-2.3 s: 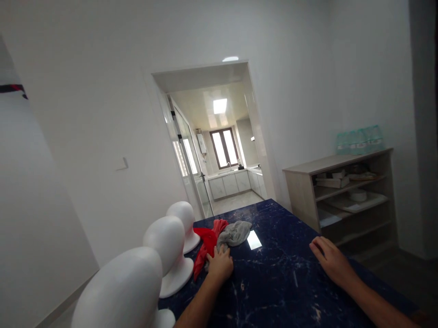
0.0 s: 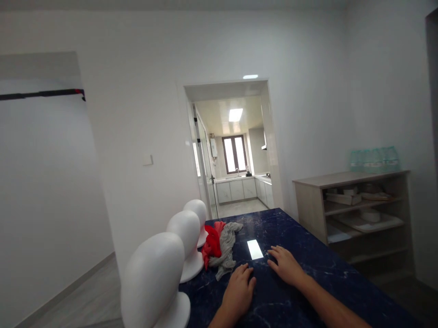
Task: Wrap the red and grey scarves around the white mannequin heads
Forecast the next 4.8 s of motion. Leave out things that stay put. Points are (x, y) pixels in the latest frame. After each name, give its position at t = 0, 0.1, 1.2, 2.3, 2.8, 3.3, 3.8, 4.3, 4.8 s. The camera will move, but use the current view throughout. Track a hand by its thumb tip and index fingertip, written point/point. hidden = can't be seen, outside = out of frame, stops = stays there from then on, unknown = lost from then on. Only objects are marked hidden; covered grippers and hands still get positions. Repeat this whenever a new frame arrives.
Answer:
white mannequin head: (154, 283) (154, 283) (154, 283) (154, 283) (182, 277) (211, 270) (257, 239) (256, 241) (256, 242)
right hand: (269, 261)/(267, 254) (268, 262)/(265, 255) (276, 257)/(277, 265) (277, 258)/(275, 258) (279, 258)/(274, 253) (278, 257)/(274, 252) stops

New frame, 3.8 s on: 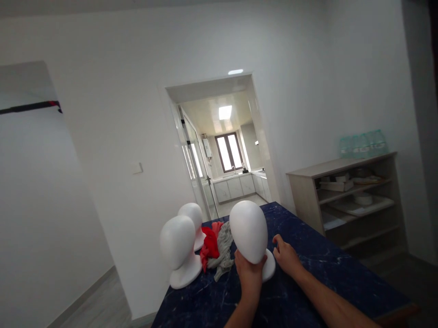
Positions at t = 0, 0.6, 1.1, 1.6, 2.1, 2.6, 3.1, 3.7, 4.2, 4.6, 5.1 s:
bright red scarf: (211, 242) (211, 242) (211, 242) (214, 235) (204, 208) (213, 213) (254, 233) (272, 236) (310, 200) (309, 191) (276, 211)
left hand: (261, 256)/(246, 247) (261, 265)/(246, 251) (218, 256)/(219, 250) (220, 247)/(216, 249) (200, 179)/(199, 183) (214, 160)/(223, 160) (223, 142)/(236, 134) (231, 133)/(248, 123) (201, 158)/(211, 152) (200, 177)/(209, 174) (202, 206)/(207, 205)
right hand: (278, 249)/(273, 243) (278, 248)/(274, 243) (277, 249)/(272, 244) (277, 249)/(272, 244) (277, 249)/(273, 243) (282, 226)/(285, 217) (256, 229)/(253, 222) (275, 248)/(276, 252) (320, 203)/(323, 209) (321, 188)/(318, 201) (275, 201)/(271, 201)

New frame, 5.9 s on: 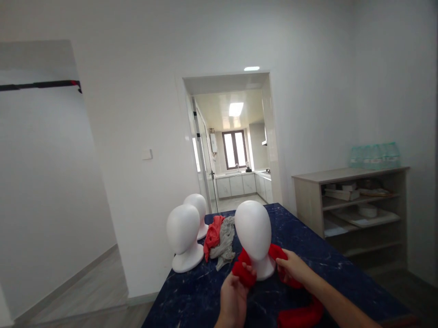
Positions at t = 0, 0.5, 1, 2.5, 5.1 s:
bright red scarf: (276, 255) (272, 264) (263, 264) (274, 278) hidden
left hand: (241, 275)/(243, 265) (267, 275)/(269, 272) (269, 271)/(264, 265) (262, 270)/(256, 261) (260, 280)/(255, 254)
right hand: (275, 260)/(273, 259) (276, 268)/(273, 260) (260, 272)/(260, 271) (290, 294)/(285, 290) unknown

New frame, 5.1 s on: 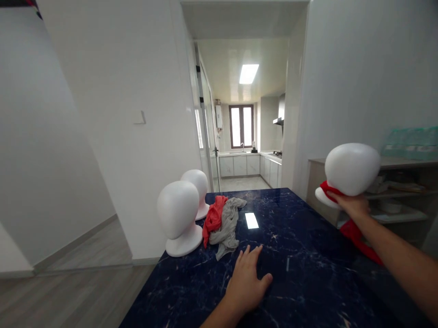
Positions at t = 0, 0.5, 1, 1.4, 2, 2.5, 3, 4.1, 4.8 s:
white mannequin head: (179, 215) (179, 215) (179, 215) (179, 215) (178, 214) (178, 212) hidden (267, 231) (267, 231)
left hand: (268, 278)/(262, 246) (269, 278)/(261, 249) (271, 278)/(264, 252) (267, 270)/(261, 250) (186, 239)/(166, 238) (187, 229)/(172, 220) unknown

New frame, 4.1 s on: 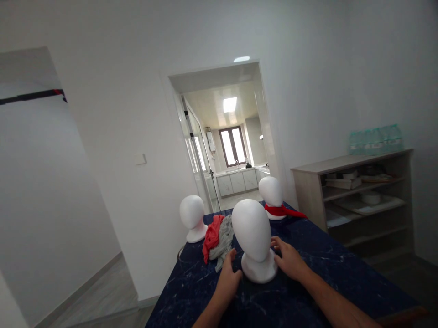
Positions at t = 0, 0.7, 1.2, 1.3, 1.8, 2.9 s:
coral red scarf: (212, 236) (213, 230) (207, 219) (204, 215) (198, 216) (274, 201)
left hand: (239, 271)/(237, 248) (215, 243)/(212, 244) (197, 191)/(197, 195) (192, 182)/(192, 187) (194, 158)/(199, 159) (201, 143)/(209, 141)
right hand: (278, 256)/(270, 243) (284, 248)/(280, 244) (284, 248)/(281, 244) (285, 247)/(281, 243) (286, 224)/(287, 225) (297, 226)/(284, 223)

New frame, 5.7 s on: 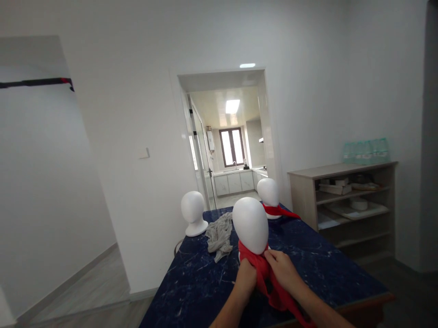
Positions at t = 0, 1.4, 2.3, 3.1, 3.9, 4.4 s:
coral red scarf: (261, 268) (258, 261) (266, 264) (265, 259) (279, 240) (287, 230)
white mannequin head: (251, 231) (251, 231) (253, 230) (253, 231) (275, 216) (286, 208)
left hand: (267, 261)/(267, 258) (260, 262)/(259, 257) (255, 277)/(242, 237) (253, 277)/(242, 238) (252, 271)/(243, 239) (252, 272)/(247, 244)
right hand: (262, 252)/(262, 264) (269, 277)/(258, 264) (292, 253)/(295, 260) (287, 240)/(279, 229) unknown

